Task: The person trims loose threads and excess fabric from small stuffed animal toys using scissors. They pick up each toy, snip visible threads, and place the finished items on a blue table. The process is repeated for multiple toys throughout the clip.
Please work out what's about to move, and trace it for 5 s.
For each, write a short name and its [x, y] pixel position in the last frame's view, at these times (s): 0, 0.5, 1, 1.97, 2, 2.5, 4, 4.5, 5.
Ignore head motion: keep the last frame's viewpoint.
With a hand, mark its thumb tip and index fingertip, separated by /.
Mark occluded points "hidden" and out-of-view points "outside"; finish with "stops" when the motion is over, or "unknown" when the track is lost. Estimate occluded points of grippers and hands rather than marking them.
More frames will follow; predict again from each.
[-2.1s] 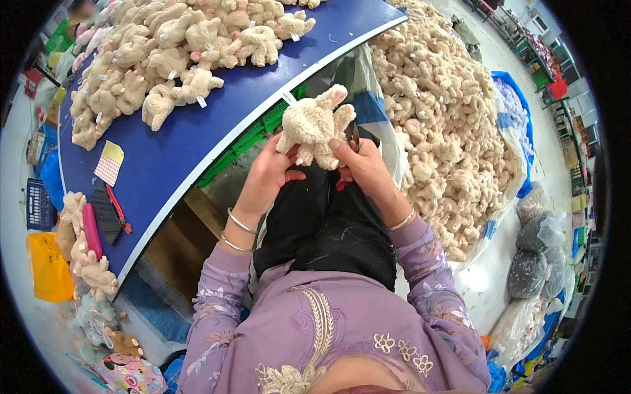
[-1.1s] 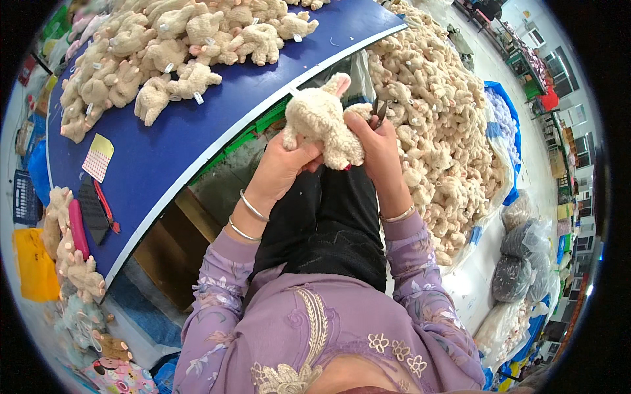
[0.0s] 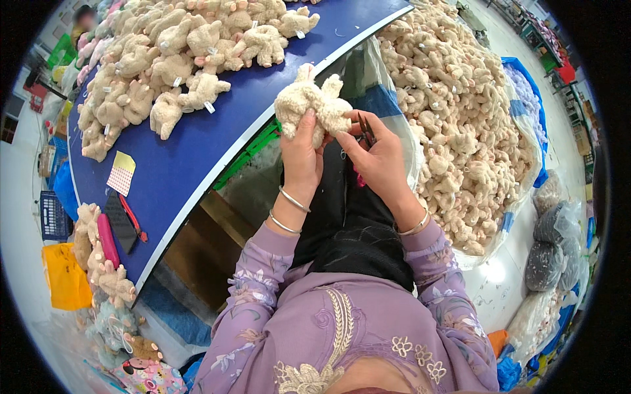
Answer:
thread snips with pink ribbon: [366, 132] [429, 118] [461, 108] [378, 118] [379, 120] [354, 155] [405, 120] [392, 113] [419, 92]
cream plush lamb: [311, 106] [374, 100] hidden hidden hidden hidden hidden hidden hidden
cream plush lamb: [167, 113] [167, 113] [159, 112] [309, 134] [310, 135] [328, 114] [350, 117] [340, 122] [347, 120]
left hand: [307, 112]/[311, 102] [308, 102]/[310, 95] [202, 106]/[194, 92] [282, 117]/[302, 106] [283, 114]/[302, 105] [319, 124]/[334, 119] [322, 128]/[325, 118] [324, 129]/[320, 118] [310, 121]/[314, 120]
right hand: [341, 137]/[350, 120] [411, 114]/[417, 116] [444, 105]/[439, 104] [343, 132]/[346, 125] [345, 132]/[349, 125] [339, 159]/[336, 146] [381, 124]/[381, 112] [375, 118]/[374, 104] [400, 92]/[393, 106]

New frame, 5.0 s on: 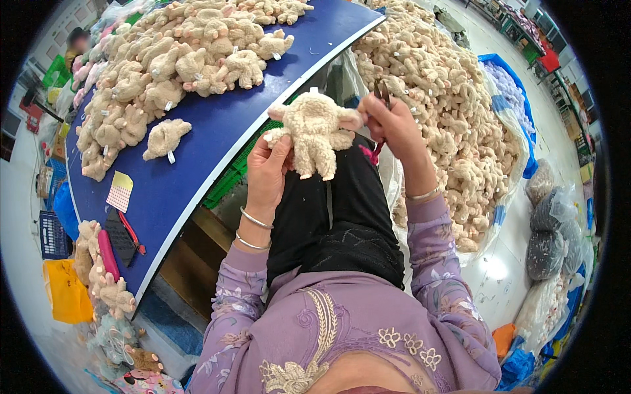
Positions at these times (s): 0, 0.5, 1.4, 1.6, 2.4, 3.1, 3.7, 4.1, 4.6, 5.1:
thread snips with pink ribbon: [383, 98] [346, 91] [330, 82] [320, 84] [353, 99] [369, 101] [373, 89] [373, 59] [333, 20] outside
cream plush lamb: [314, 130] [324, 133] [319, 130] [313, 132] [306, 129] [317, 101] [323, 91] [318, 69] [296, 33] [285, 8]
left hand: [285, 135]/[289, 134] [334, 173]/[338, 172] [300, 153]/[279, 130] [318, 158]/[297, 129] [291, 147]/[286, 136] [282, 122]/[265, 103] [301, 88]/[304, 68] [300, 71]/[299, 41] [287, 25]/[284, 9] outside
right hand: [364, 100]/[360, 114] [329, 115]/[333, 118] [321, 101]/[321, 104] [317, 96]/[320, 106] [335, 108]/[332, 105] [343, 97]/[333, 93] [352, 81]/[333, 83] [348, 58]/[333, 56] [313, 19]/[303, 22] [303, 2]/[305, 3]

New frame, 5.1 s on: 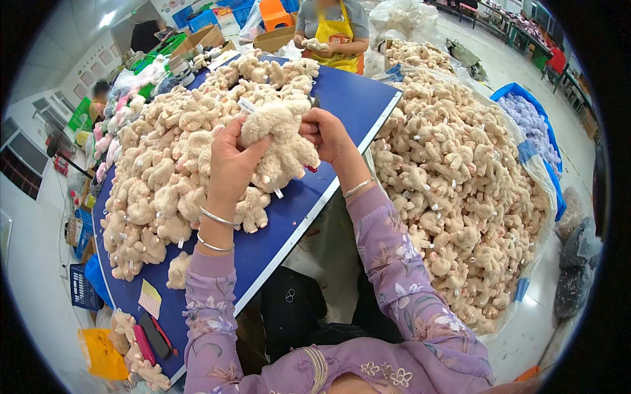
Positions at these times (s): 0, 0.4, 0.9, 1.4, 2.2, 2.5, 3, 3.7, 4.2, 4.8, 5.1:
thread snips with pink ribbon: [314, 106] [303, 172] hidden hidden [325, 149] [328, 143] [327, 150] [302, 218] [290, 213] [289, 211] [302, 201]
cream plush lamb: [279, 135] [261, 108] [273, 119] [290, 125] [90, 355] [112, 339] [131, 339] stops
cream plush lamb: [179, 271] [179, 271] [179, 271] [179, 271] [179, 271] [179, 271] [179, 271] [218, 255] [258, 216] [265, 237] [257, 218]
left hand: [269, 137]/[264, 120] [253, 105]/[245, 100] [260, 119]/[255, 104] [278, 125]/[274, 110] [78, 358]/[78, 351] [104, 339]/[106, 334] [112, 330]/[108, 325] [202, 249]/[208, 235] [242, 222]/[244, 204] [254, 236]/[250, 210] [244, 228]/[243, 206]
right hand: [300, 119]/[302, 121] [289, 163]/[281, 139] [288, 94]/[281, 99] [291, 129]/[276, 127] [312, 146]/[307, 145] [316, 146]/[311, 143] [323, 143]/[318, 143] [291, 230]/[285, 228] [270, 225]/[274, 216] [272, 221]/[274, 214] [278, 210]/[279, 207]

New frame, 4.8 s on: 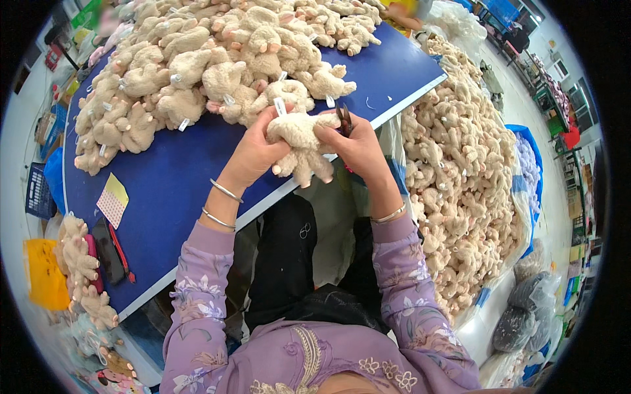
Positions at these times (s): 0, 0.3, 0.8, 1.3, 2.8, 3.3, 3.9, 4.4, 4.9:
thread snips with pink ribbon: [345, 121] [365, 115] [357, 128] [375, 113] [318, 114] [325, 122] [335, 133] [335, 137] [349, 129]
cream plush lamb: [301, 143] [303, 116] [306, 147] [324, 138] hidden hidden hidden hidden hidden
cream plush lamb: [286, 97] [286, 97] [286, 97] [286, 97] [299, 106] [270, 113] [292, 113] [291, 120] [296, 121]
left hand: [288, 139]/[290, 108] [285, 122]/[287, 100] [307, 160]/[309, 133] [305, 145]/[311, 151] [286, 128]/[289, 118] [260, 118]/[273, 114] [267, 118]/[295, 109] [280, 113]/[285, 111] [284, 117]/[284, 105]
right hand: [323, 124]/[322, 120] [336, 115]/[333, 113] [341, 122]/[343, 123] [361, 109]/[353, 122] [304, 125]/[317, 109] [284, 166]/[282, 154] [314, 132]/[312, 125] [312, 141]/[319, 114] [325, 127]/[331, 128]

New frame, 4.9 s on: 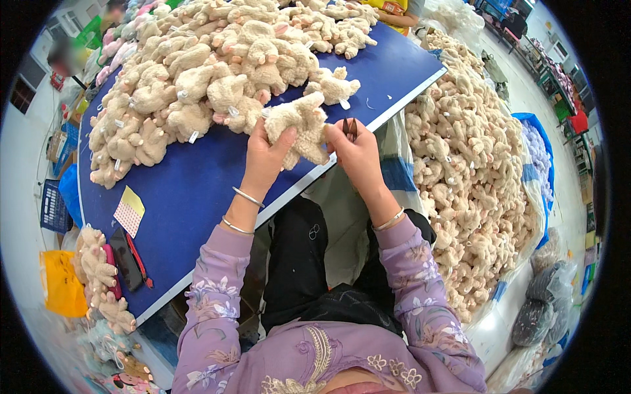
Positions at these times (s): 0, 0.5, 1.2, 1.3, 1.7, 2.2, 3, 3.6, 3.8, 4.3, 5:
thread snips with pink ribbon: [350, 131] [332, 152] [349, 129] [410, 132] hidden hidden hidden hidden hidden [167, 202] [178, 202]
cream plush lamb: [299, 127] [278, 124] [308, 136] [379, 120] hidden hidden hidden hidden hidden hidden hidden
white-and-blue sack of plush toys: [465, 169] [465, 169] [465, 169] [465, 169] [465, 169] [465, 169] [465, 169] [465, 169] [465, 169] [455, 196] [462, 180]
left hand: [287, 124]/[287, 113] [269, 116]/[271, 106] [268, 128]/[280, 121] [257, 124]/[275, 121] [333, 161]/[339, 156] [249, 170]/[242, 164] [183, 198]/[172, 190] [167, 188]/[160, 181] [165, 188]/[158, 180] [175, 185]/[167, 177] [180, 200]/[171, 191]
right hand: [327, 131]/[333, 131] [310, 152]/[318, 148] [337, 131]/[338, 130] [398, 129]/[397, 128] [398, 162]/[394, 161] [393, 209]/[387, 197] [453, 143]/[458, 142] [452, 241]/[451, 243] [469, 238]/[469, 233] [490, 303]/[494, 303] [528, 223]/[535, 227]

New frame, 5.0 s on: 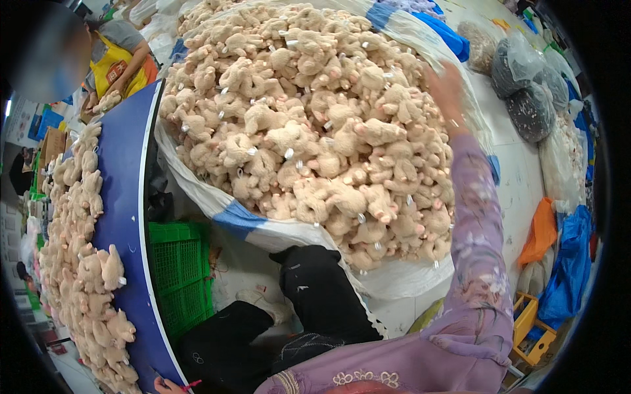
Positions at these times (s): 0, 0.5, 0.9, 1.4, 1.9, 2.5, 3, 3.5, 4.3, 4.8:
cream plush lamb: hidden hidden hidden hidden [122, 325] [122, 325] [125, 316] [131, 314] stops
left hand: [166, 378]/[159, 377] [170, 389]/[164, 392] [168, 390]/outside [165, 384]/[161, 386] [174, 377]/[166, 376] [156, 362]/[147, 359] [135, 318]/[123, 316] [128, 327]/[123, 312] [121, 326]/[130, 313] [118, 328]/[125, 318]
right hand: [430, 71]/[443, 63] [354, 73]/[360, 63] [400, 146]/[405, 141] [375, 125]/[380, 111] [324, 163]/[324, 149] [234, 195]/[233, 187] [146, 315]/[152, 309] [133, 329]/[128, 310] [130, 299]/[135, 298] [137, 321]/[141, 319]

